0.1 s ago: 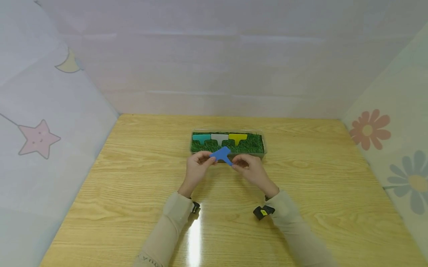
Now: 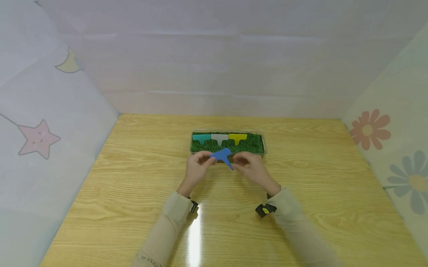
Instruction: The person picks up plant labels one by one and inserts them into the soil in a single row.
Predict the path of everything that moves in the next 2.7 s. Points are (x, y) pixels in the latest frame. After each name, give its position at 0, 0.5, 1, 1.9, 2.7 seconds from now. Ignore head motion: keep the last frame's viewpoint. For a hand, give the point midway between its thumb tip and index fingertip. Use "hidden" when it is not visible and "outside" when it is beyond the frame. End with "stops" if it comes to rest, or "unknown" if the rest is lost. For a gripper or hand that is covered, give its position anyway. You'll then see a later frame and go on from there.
blue T-shaped plant label: (223, 156) (226, 161) (227, 162) (232, 161) (245, 155)
left hand: (220, 158) (225, 162) (227, 163) (195, 142) (196, 145)
right hand: (237, 164) (234, 161) (233, 163) (238, 162) (253, 155)

